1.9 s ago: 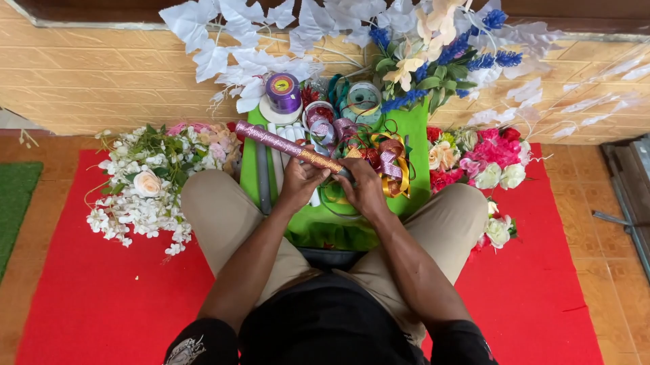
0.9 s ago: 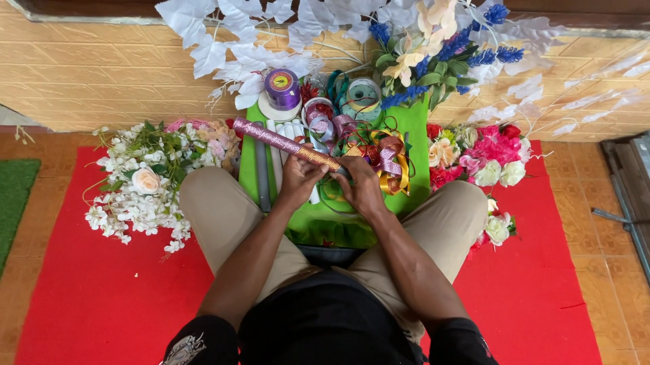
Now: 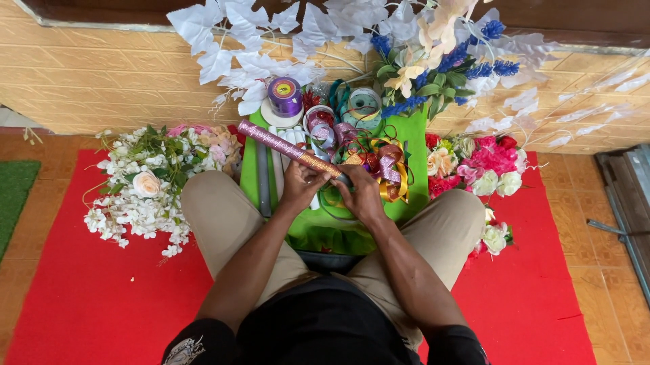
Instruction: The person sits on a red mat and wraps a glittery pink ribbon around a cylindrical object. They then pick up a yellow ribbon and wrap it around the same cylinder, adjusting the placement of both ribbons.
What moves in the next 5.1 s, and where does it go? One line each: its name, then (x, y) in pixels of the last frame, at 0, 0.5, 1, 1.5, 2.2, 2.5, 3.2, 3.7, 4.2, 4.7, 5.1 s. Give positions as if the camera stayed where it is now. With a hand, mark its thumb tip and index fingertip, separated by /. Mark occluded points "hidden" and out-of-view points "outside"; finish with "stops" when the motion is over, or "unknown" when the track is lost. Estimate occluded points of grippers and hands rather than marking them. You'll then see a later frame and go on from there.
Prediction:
tube wrapped in pink and copper glitter ribbon: (294, 152) (296, 151) (299, 148) (307, 144) (310, 147) (323, 128) (313, 147) (325, 160) (335, 174) stops
left hand: (332, 174)/(313, 152) (325, 168)/(315, 150) (325, 166)/(316, 147) (335, 169)/(319, 142) (338, 164)/(330, 149) (328, 177)/(327, 162) (358, 161)/(366, 142) (356, 139)/(359, 125) (331, 141)/(330, 136) (329, 139)/(332, 133) (323, 141)/(330, 134)
right hand: (334, 181)/(338, 169) (335, 180)/(338, 167) (336, 180)/(339, 167) (341, 177)/(348, 163) (349, 171)/(354, 155) (367, 156)/(372, 142) (363, 158)/(367, 144) (376, 134)/(394, 103) (335, 193)/(340, 172) (337, 190)/(337, 173) (341, 190)/(336, 176)

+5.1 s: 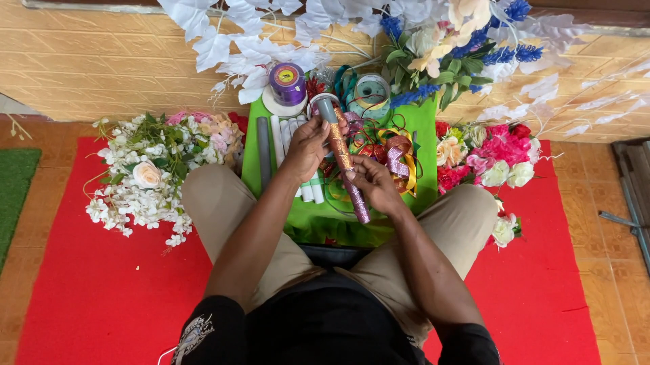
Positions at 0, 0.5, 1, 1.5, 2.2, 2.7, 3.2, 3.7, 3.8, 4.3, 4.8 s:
left hand: (330, 122)/(337, 114) (326, 125)/(334, 121) (329, 133)/(335, 126) (349, 131)/(341, 118) (355, 130)/(339, 115) (335, 122)/(335, 116) (334, 123)/(333, 117) (341, 127)/(333, 121) (341, 127)/(333, 120) (323, 117)/(339, 120) (324, 121)/(340, 124)
right hand: (348, 174)/(342, 159) (350, 176)/(340, 163) (344, 183)/(338, 168) (353, 168)/(352, 156) (355, 166)/(355, 153) (357, 166)/(351, 156) (356, 166)/(352, 155) (355, 168)/(351, 156) (354, 168)/(351, 156) (352, 173)/(346, 162) (353, 175)/(343, 167)

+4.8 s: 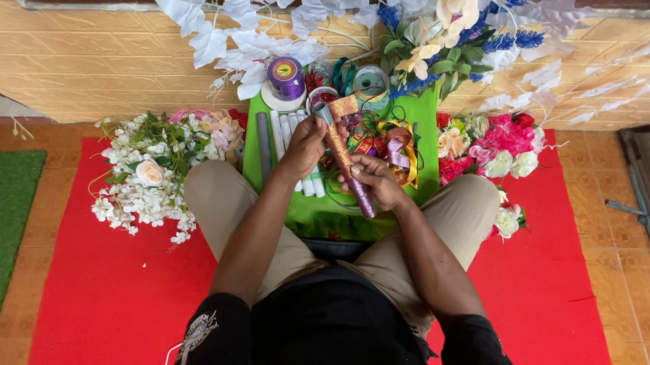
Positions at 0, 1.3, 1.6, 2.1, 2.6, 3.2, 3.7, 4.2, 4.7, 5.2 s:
left hand: (321, 117)/(337, 120) (315, 114)/(319, 118) (320, 115)/(329, 113) (324, 121)/(330, 113) (321, 129)/(328, 110) (317, 124)/(323, 105) (319, 125)/(325, 105) (316, 127)/(320, 110) (318, 131)/(318, 110) (322, 123)/(319, 104)

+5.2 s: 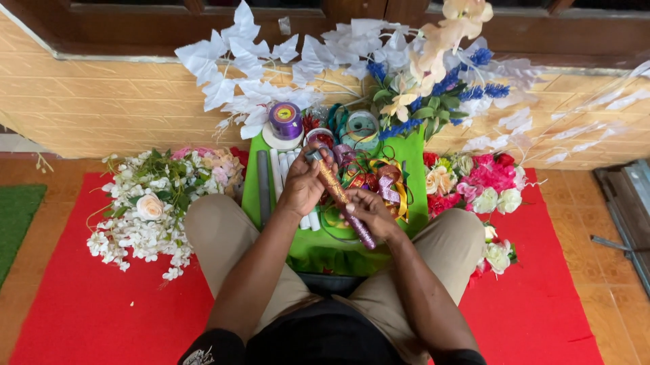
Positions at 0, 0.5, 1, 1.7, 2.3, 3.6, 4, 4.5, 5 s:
left hand: (320, 162)/(318, 146) (319, 162)/(322, 147) (322, 161)/(326, 144) (320, 161)/(326, 145) (323, 154)/(323, 140) (326, 151)/(326, 136) (331, 150)/(325, 138) (332, 150)/(333, 136) (331, 149)/(335, 136)
right hand: (348, 208)/(339, 198) (348, 207)/(341, 200) (351, 206)/(343, 201) (351, 206)/(343, 202) (348, 205)/(347, 194) (355, 202)/(344, 201) (350, 201)/(348, 200) (353, 199)/(348, 208) (356, 198)/(350, 204)

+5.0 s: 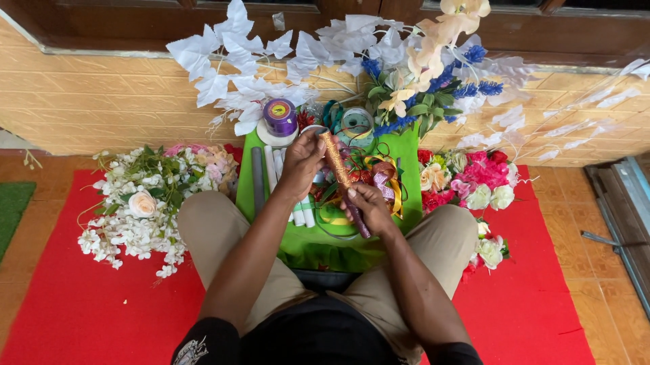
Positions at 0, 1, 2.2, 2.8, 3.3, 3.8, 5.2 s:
left hand: (325, 142)/(329, 128) (333, 142)/(335, 130) (336, 143)/(339, 126) (330, 141)/(343, 125) (331, 139)/(340, 122) (329, 138)/(337, 120) (326, 134)/(329, 118)

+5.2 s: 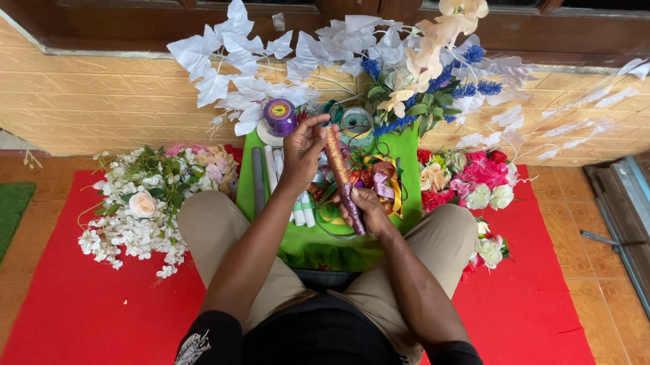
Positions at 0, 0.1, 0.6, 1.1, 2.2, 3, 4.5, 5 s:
tube wrapped in pink and copper glitter ribbon: (343, 179) (344, 180) (343, 180) (341, 175) (349, 177) (344, 175) (334, 173) (343, 163)
left hand: (326, 132)/(329, 116) (326, 131)/(329, 116) (324, 133)/(328, 116) (327, 138)/(325, 118) (340, 140)/(329, 126) (336, 135)/(334, 113) (322, 150)/(324, 127) (346, 191)/(347, 182)
right hand: (353, 189)/(336, 199) (353, 189)/(336, 199) (352, 189)/(333, 201) (348, 192)/(336, 194) (356, 192)/(340, 200) (354, 186)/(338, 195) (343, 196)/(339, 192) (355, 178)/(328, 184)

